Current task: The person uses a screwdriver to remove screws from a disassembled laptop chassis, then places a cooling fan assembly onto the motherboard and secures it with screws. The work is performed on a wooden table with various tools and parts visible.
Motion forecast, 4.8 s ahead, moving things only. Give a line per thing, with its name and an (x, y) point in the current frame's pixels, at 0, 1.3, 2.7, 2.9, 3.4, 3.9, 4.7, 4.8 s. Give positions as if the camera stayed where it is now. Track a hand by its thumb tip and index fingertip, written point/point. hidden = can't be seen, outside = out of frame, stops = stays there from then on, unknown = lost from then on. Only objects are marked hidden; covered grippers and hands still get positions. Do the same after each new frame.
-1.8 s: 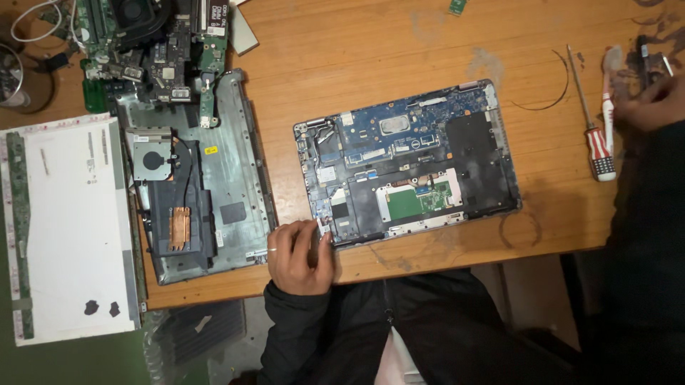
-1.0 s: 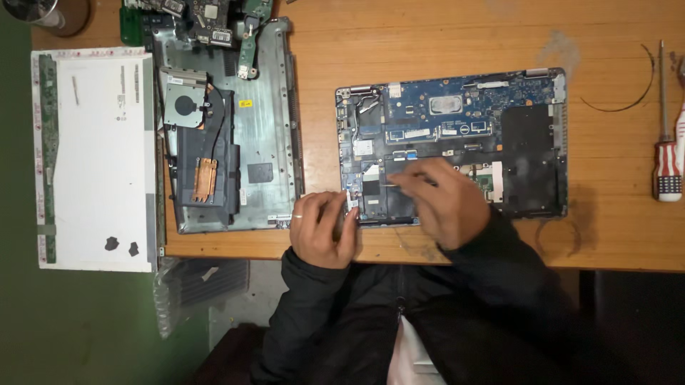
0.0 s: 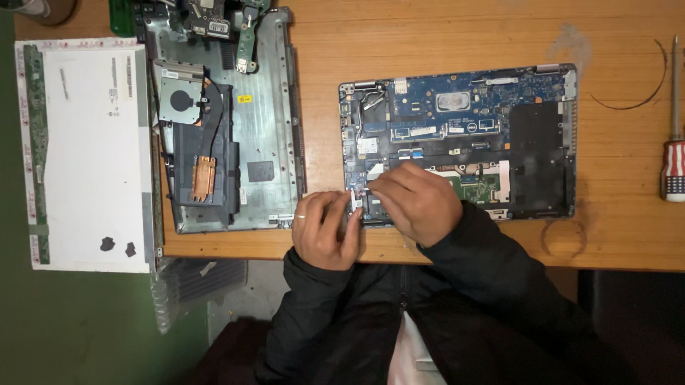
metal tweezers: (366, 190) (367, 186) (372, 181) (369, 185) (368, 188) (379, 183) (383, 189) (375, 192)
right hand: (380, 196)/(373, 183) (379, 201)/(373, 184) (380, 191)/(378, 180) (375, 195)/(374, 182) (375, 195)/(373, 185) (383, 191)/(382, 179) (372, 202)/(368, 172) (372, 199)/(359, 179)

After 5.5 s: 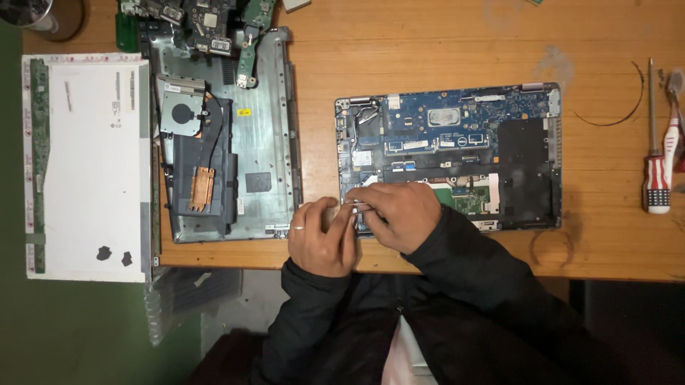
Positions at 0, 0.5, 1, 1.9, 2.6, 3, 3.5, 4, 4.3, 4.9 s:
metal tweezers: (362, 205) (361, 210) hidden hidden hidden (636, 199) stops
cooling fan and heatsink assembly: (200, 134) (200, 134) (200, 134) (200, 134) (200, 134) (200, 134) (187, 124) (181, 123) (157, 123) (480, 174)
left hand: (349, 219)/(347, 204) (349, 220)/(346, 200) (344, 222)/(343, 209) (349, 215)/(348, 207) (330, 224)/(327, 217) (229, 204)/(215, 200) (201, 167)/(184, 166) (183, 163)/(168, 166) (170, 171)/(159, 173) (412, 225)/(428, 229)
right hand: (368, 212)/(350, 196) (368, 212)/(352, 193) (550, 189)/(551, 175) (590, 214)/(593, 208) (578, 190)/(589, 184) (549, 213)/(560, 203) (545, 208)/(560, 199) (543, 215)/(559, 201) (551, 203)/(589, 186) (561, 178)/(587, 111)

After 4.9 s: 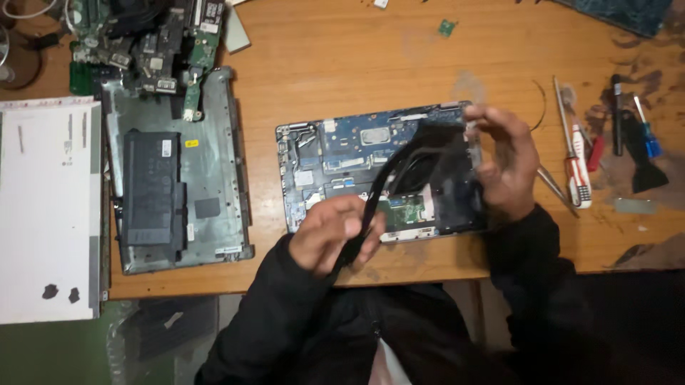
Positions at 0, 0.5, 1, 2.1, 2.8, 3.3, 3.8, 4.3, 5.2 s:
cooling fan and heatsink assembly: (407, 171) (430, 159) (436, 148) (427, 140) (427, 135) (427, 135) (428, 133) (428, 134) (435, 132)
left hand: (354, 223)/(372, 227) (374, 157)/(387, 179) (340, 111)/(377, 136) (359, 140)/(353, 126) (359, 147)/(355, 124) (357, 146)/(357, 123) (362, 144)/(361, 129) (359, 141)/(361, 126) (405, 135)/(403, 129)
right hand: (475, 169)/(487, 111) (442, 195)/(443, 106) (451, 186)/(459, 110) (438, 180)/(458, 116) (444, 174)/(461, 114) (452, 171)/(465, 116) (468, 142)/(470, 122) (473, 138)/(475, 128) (452, 155)/(454, 127)

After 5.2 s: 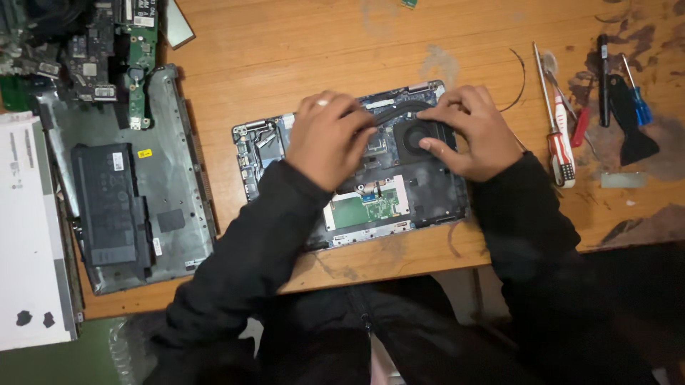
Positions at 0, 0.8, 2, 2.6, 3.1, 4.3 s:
left hand: (370, 133)/(367, 126) (405, 125)/(402, 120) (401, 117)/(405, 109) (398, 116)/(409, 109) (401, 123)/(399, 120) (406, 137)/(402, 125)
right hand: (424, 148)/(424, 118) (414, 148)/(417, 115) (420, 139)/(434, 92) (426, 138)/(438, 98) (422, 141)/(417, 116) (417, 144)/(412, 120)

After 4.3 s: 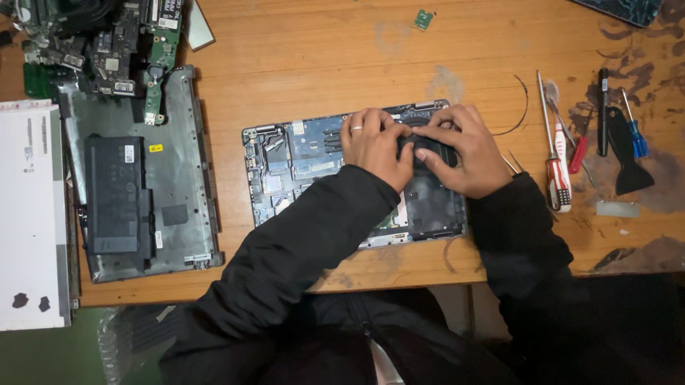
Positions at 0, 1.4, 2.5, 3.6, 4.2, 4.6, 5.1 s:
right hand: (420, 156)/(417, 132) (426, 151)/(418, 132) (434, 149)/(422, 132) stops

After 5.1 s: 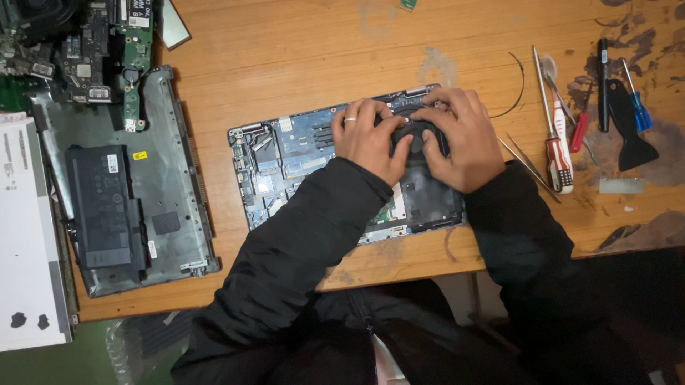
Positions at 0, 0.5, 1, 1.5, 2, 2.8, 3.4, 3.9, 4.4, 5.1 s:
cooling fan and heatsink assembly: (414, 132) (416, 131) (416, 132) (415, 131) (402, 130) (400, 137) stops
screwdriver with red and white flag handle: (553, 141) (553, 141) (553, 141) (553, 141) (553, 141) hidden hidden (557, 144) (557, 137) (481, 239)
left hand: (409, 140)/(400, 124) (411, 143)/(403, 122) (411, 145)/(404, 122) (408, 145)/(395, 119) (248, 168)/(241, 152) (181, 233)/(176, 231) (196, 217)/(204, 211) (194, 246)/(189, 245) (262, 255)/(251, 248) (319, 258)/(318, 251)
right hand: (428, 137)/(418, 118) (431, 136)/(417, 118) (429, 137)/(416, 118) (429, 134)/(420, 107) (431, 141)/(411, 123) (528, 165)/(531, 153) (536, 191)/(540, 179) (566, 193)/(569, 186) (562, 157)/(576, 165) (517, 244)/(507, 230)

